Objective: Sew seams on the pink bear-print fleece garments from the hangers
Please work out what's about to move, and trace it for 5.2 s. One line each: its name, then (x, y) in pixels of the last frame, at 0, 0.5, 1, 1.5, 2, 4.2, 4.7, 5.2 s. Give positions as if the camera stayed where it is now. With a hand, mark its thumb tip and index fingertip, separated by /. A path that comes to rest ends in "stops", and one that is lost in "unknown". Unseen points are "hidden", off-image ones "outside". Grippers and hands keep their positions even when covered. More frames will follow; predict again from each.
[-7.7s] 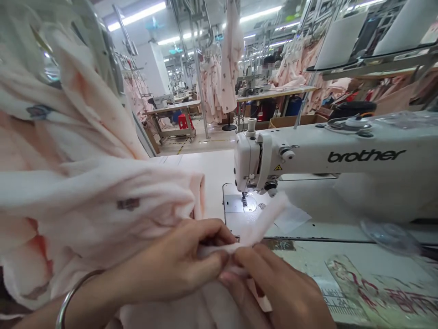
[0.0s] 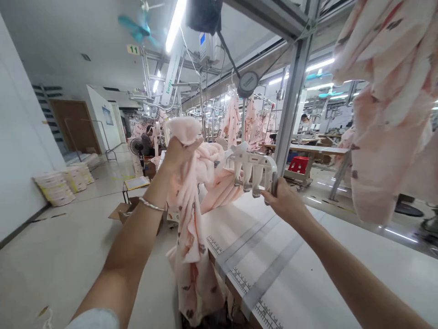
pink bear-print fleece garment: (192, 201) outside hidden hidden hidden hidden hidden hidden

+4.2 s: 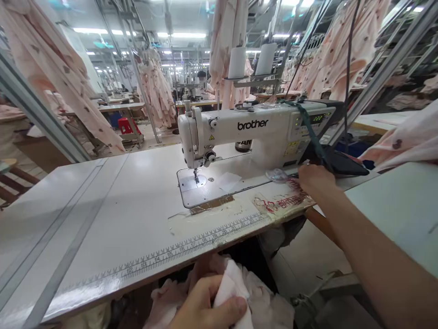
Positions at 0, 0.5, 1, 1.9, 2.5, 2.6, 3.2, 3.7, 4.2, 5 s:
pink bear-print fleece garment: (229, 294) (251, 263) (260, 244) (258, 243) (261, 247) (261, 249) (259, 250) (259, 247) stops
black thread snips: hidden hidden (269, 214) (266, 216) (278, 227) (280, 232) (274, 217) (266, 221) stops
left hand: (247, 305)/(239, 303) (266, 234)/(271, 248) (269, 219)/(272, 236) (262, 218)/(265, 236) (269, 220)/(272, 238) (269, 220)/(271, 239) (260, 230)/(259, 250) (263, 222)/(262, 242) (264, 223)/(266, 241) (269, 222)/(269, 241)
right hand: (295, 175)/(300, 176) (300, 215)/(264, 208) (283, 222)/(261, 200) (275, 219)/(254, 203) (281, 217)/(262, 219) (283, 218)/(264, 225) (279, 218)/(261, 208) (283, 224)/(262, 209) (278, 224)/(258, 206) (279, 223)/(260, 206)

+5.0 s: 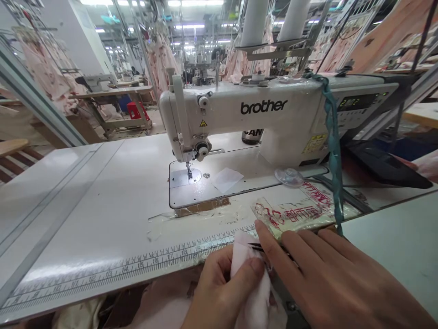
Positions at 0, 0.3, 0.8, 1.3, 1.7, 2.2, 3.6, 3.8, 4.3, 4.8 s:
pink bear-print fleece garment: (252, 291) (251, 289) (249, 291) (262, 298) (257, 302) (260, 296) (251, 292) stops
black thread snips: (261, 248) (255, 246) (262, 243) (288, 280) (291, 259) (288, 244) (262, 250) (260, 248) (255, 246) (256, 248)
left hand: (267, 254)/(264, 279) (267, 252)/(261, 277) (265, 252)/(264, 280) (282, 291)/outside (263, 273)/(250, 289) (279, 293)/(267, 299) (258, 255)/(246, 275) (258, 256)/(244, 278) (256, 253)/(248, 266) (255, 254)/(243, 273)
right hand: (283, 254)/(258, 224) (277, 256)/(250, 227) (279, 247)/(254, 232) (290, 256)/(268, 266) (289, 249)/(269, 259) (281, 244)/(269, 255) (280, 265)/(253, 225) (279, 263)/(254, 225) (274, 255)/(250, 224) (273, 260)/(250, 226)

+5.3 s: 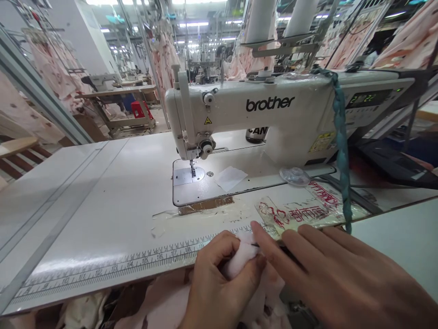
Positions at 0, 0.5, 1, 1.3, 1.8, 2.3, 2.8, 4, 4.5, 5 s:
pink bear-print fleece garment: (257, 291) (265, 295) (268, 291) (266, 294) (265, 294) (265, 290) (265, 300) (263, 300) stops
black thread snips: (261, 246) (299, 279) (289, 230) (272, 251) (268, 250) (268, 246) (294, 285) (266, 257) (282, 254) (303, 288)
left hand: (261, 254)/(247, 273) (275, 277)/(280, 279) (276, 272)/(270, 280) (267, 261)/(257, 283) (267, 258)/(249, 285) (268, 258)/(256, 283) (274, 291)/(283, 306) (255, 273)/(258, 288) (259, 271)/(255, 287) (252, 280)/(253, 302)
right hand: (286, 262)/(260, 229) (314, 268)/(276, 266) (299, 242)/(272, 219) (303, 261)/(264, 230) (295, 264)/(262, 231) (298, 258)/(263, 229) (310, 268)/(290, 283) (296, 265)/(262, 239) (296, 265)/(264, 239) (307, 271)/(295, 289)

